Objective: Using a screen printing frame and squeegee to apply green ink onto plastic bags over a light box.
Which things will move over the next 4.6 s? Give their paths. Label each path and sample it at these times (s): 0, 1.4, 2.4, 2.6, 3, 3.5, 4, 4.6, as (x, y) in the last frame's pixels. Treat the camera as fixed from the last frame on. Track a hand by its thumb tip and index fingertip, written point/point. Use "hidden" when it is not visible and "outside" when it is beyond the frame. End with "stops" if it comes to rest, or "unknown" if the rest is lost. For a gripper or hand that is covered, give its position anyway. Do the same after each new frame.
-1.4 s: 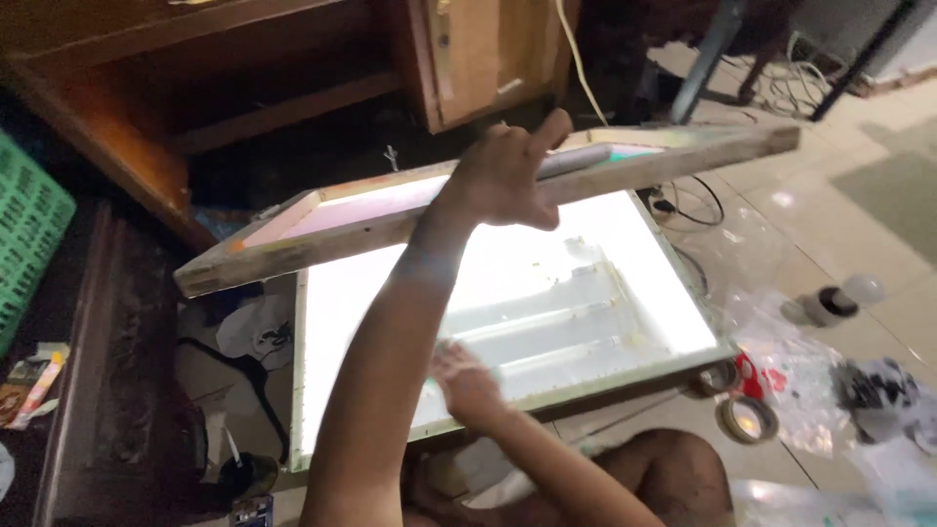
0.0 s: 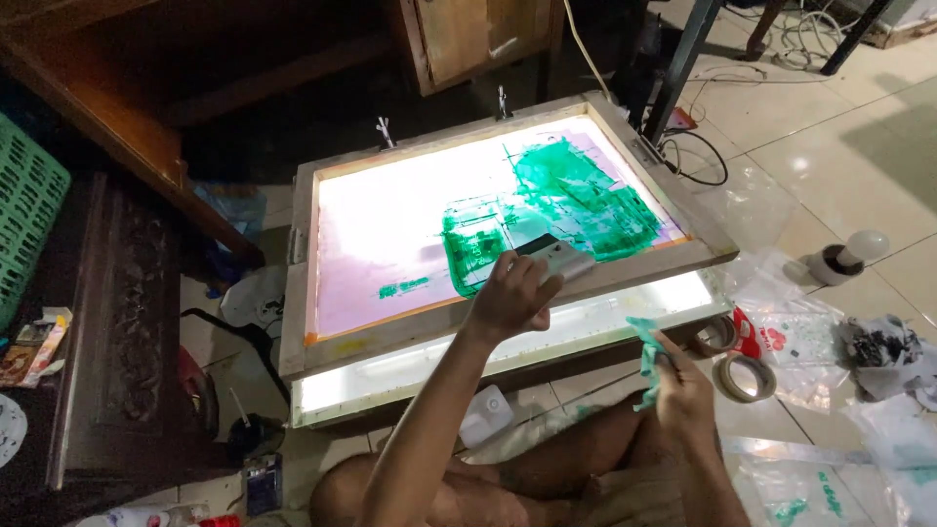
wooden screen printing frame: (495, 227) (457, 220) stops
metal-handled squeegee: (556, 261) (549, 277) (546, 284) stops
green-stained rag: (646, 359) (626, 405) (729, 440) (739, 434) (743, 383) (709, 365) (688, 368) (688, 368)
left hand: (533, 298)/(550, 278) (563, 333)/(564, 307) (658, 422)/(671, 398) (680, 473)/(667, 451) (563, 466)/(591, 474) (602, 477)/(607, 490) (626, 480)/(622, 487) (643, 497)/(635, 499)
right hand: (658, 360)/(654, 331) (650, 394)/(632, 374) (767, 437)/(758, 414) (779, 432)/(785, 419) (765, 378)/(776, 368) (723, 360)/(727, 351) (770, 403)/(766, 395) outside

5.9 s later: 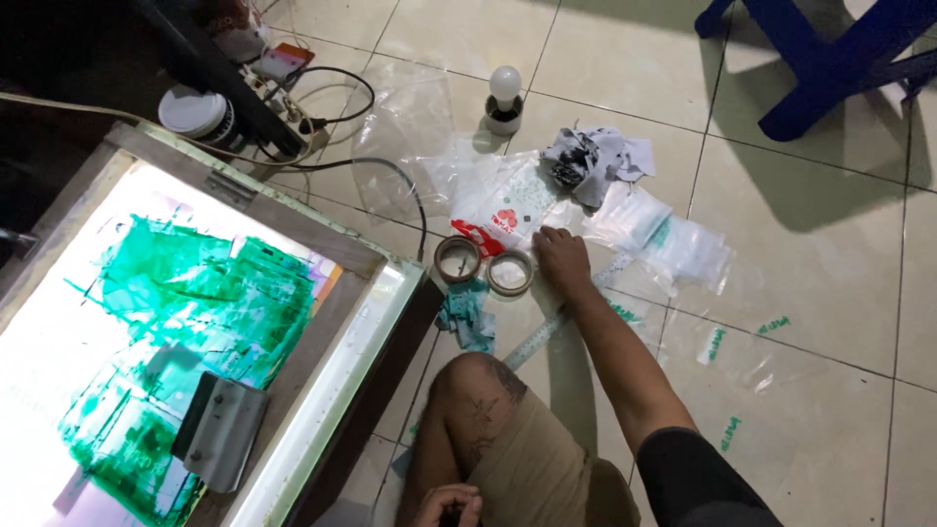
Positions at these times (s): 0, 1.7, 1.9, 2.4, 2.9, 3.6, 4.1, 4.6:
left hand: (475, 495)/(474, 500) outside outside outside outside outside outside outside
right hand: (535, 249)/(533, 230) outside outside (335, 509)/(332, 494) (335, 493)/(334, 471) outside (344, 512)/(345, 508) (303, 495)/(299, 463)

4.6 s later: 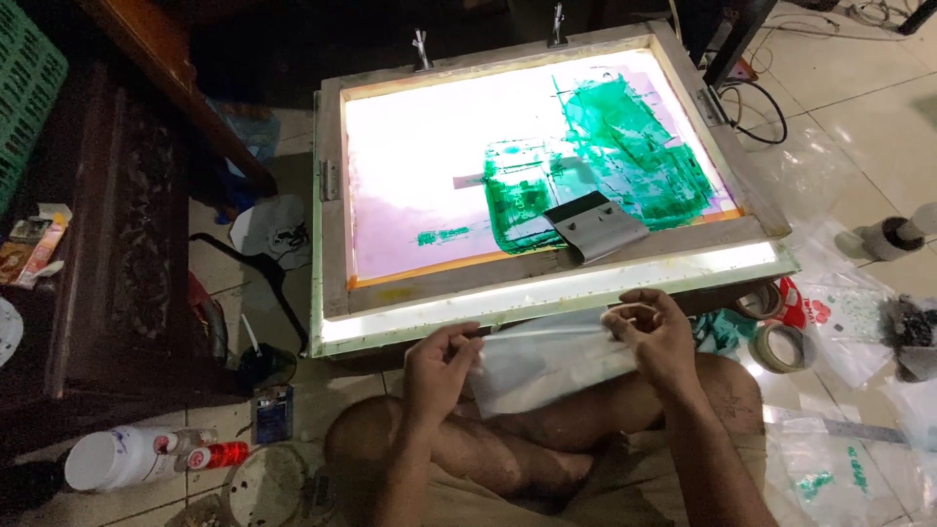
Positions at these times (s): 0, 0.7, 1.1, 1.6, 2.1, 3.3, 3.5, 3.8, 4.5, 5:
wooden screen printing frame: (530, 168) (530, 168) (554, 165) (568, 161) (575, 103) (482, 23) (487, 15) (496, 4) outside outside
metal-handled squeegee: (596, 227) (596, 227) (597, 225) (605, 211) (649, 120) hidden hidden hidden hidden outside
small clear plastic bag: (549, 362) (573, 293) (579, 321) (581, 317) (562, 307) (532, 272) (533, 256) (531, 262) (534, 247) (531, 231)
left hand: (472, 341)/(476, 328) (542, 291)/(559, 263) (569, 260)/(614, 241) (573, 248)/(626, 228) (580, 183)/(647, 126) (585, 28)/outside unknown
right hand: (607, 319)/(621, 300) (604, 305)/(604, 285) (589, 350)/(548, 320) (557, 350)/(553, 309) (531, 337)/(531, 292) (518, 277)/(524, 234) (512, 261)/(520, 227) (510, 280)/(516, 247) (575, 216)/(584, 209) (577, 184)/(579, 190)

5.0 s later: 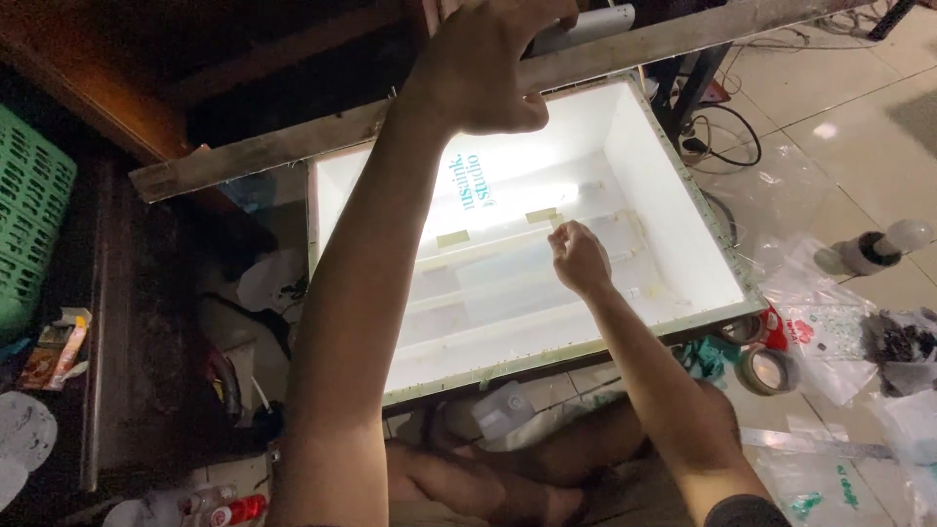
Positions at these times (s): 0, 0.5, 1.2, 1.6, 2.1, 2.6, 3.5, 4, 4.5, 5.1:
wooden screen printing frame: (490, 88) (503, 85) (500, 90) (491, 96) (490, 98) (499, 94) (499, 98) (511, 154) (518, 223) (507, 229)
metal-handled squeegee: (589, 25) (586, 32) (587, 35) (587, 32) (586, 37) (588, 38) (591, 42) (600, 131) (567, 270) (569, 279)
small clear plastic bag: (512, 281) (506, 253) (504, 259) (504, 260) (505, 258) (505, 257) (506, 257) (506, 259) hidden hidden
left hand: (532, 100)/(572, 24) (529, 104)/(568, 34) (529, 103)/(568, 38) (532, 99)/(568, 37) (532, 106)/(570, 39) (533, 110)/(569, 41) (535, 112)/(571, 46) (540, 195)/(595, 138) (554, 309)/(578, 301) (562, 325)/(567, 298)
right hand: (552, 235)/(555, 240) (540, 221)/(543, 227) (549, 209)/(547, 213) (540, 262)/(546, 228) (537, 256)/(547, 227) (537, 256)/(550, 226) (541, 254)/(575, 217) (656, 283)/(698, 268) (607, 310)/(581, 286) (578, 287)/(611, 275)

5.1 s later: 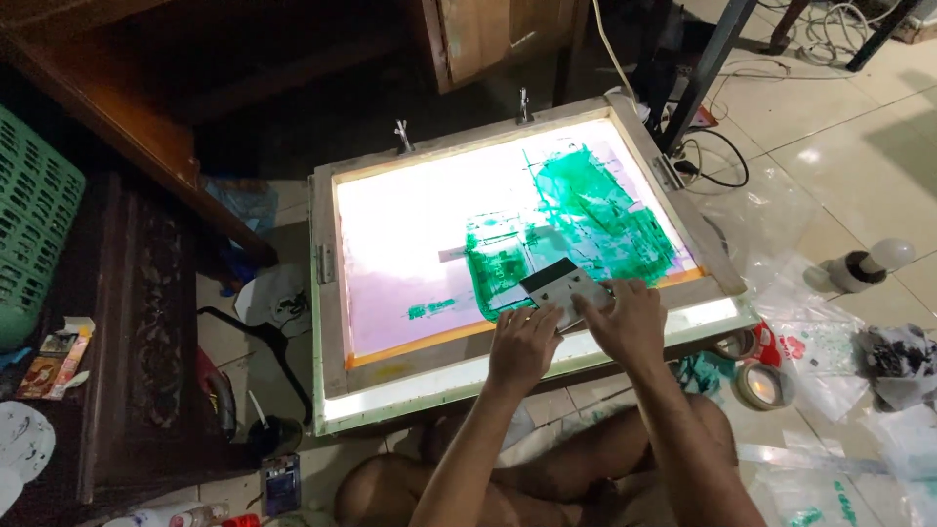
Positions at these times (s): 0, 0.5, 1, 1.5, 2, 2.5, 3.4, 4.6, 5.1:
metal-handled squeegee: (564, 291) (576, 280) (568, 242) (573, 287) (505, 233) (489, 234) (507, 290) (512, 312) (515, 309)
left hand: (558, 336)/(562, 310) (570, 325)/(566, 326) (503, 358)/(493, 348) (501, 357)/(495, 345) (498, 355)/(494, 348) (497, 353)/(490, 348) (494, 350)/(489, 346) (514, 357)/(513, 328) (516, 326)/(530, 309)
right hand: (573, 298)/(605, 287) (572, 301)/(625, 283) (575, 252)/(573, 226) (582, 295)/(572, 283) (511, 245)/(510, 226) (503, 241)/(496, 232) (515, 292)/(521, 287) (533, 332)/(506, 321) (587, 364)/(579, 354)

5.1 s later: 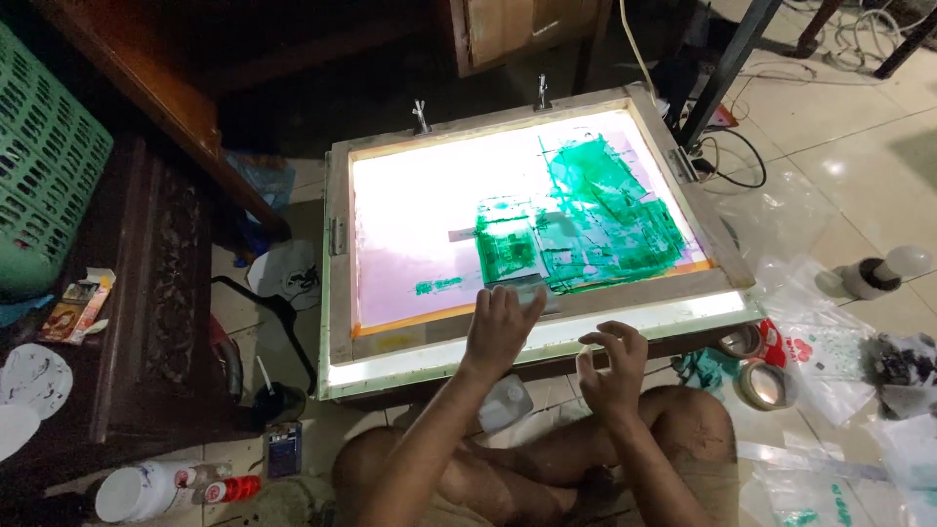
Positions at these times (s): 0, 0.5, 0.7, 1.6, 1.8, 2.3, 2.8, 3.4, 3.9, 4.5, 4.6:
wooden screen printing frame: (520, 220) (523, 218) (527, 216) (523, 182) (527, 170) (523, 170) (520, 170) (521, 177) (519, 195) (496, 196) (507, 189)
metal-handled squeegee: (521, 293) (523, 291) (525, 286) (532, 191) (535, 162) (535, 157) (533, 160) (533, 168) (532, 201) (509, 229) (508, 229)
small clear plastic bag: hidden hidden hidden (518, 260) (518, 260) (514, 253) (543, 297) (535, 312) (567, 335) (761, 508) outside
left hand: (522, 310)/(536, 293) (513, 316)/(538, 285) (516, 313)/(534, 279) (514, 251)/(538, 176) (518, 228)/(535, 151) (520, 234)/(529, 145) (518, 237)/(529, 148) (519, 243)/(524, 160) (522, 268)/(530, 197) (502, 288)/(496, 223) (502, 286)/(496, 217)
right hand: (589, 351)/(582, 340) (566, 331)/(582, 323) (567, 314)/(579, 317) (571, 287)/(578, 286) (567, 263)/(576, 268) (560, 262)/(564, 266) (571, 363)/(585, 357) (575, 367)/(575, 369) (588, 375)/(590, 382) (759, 520)/(755, 523) outside

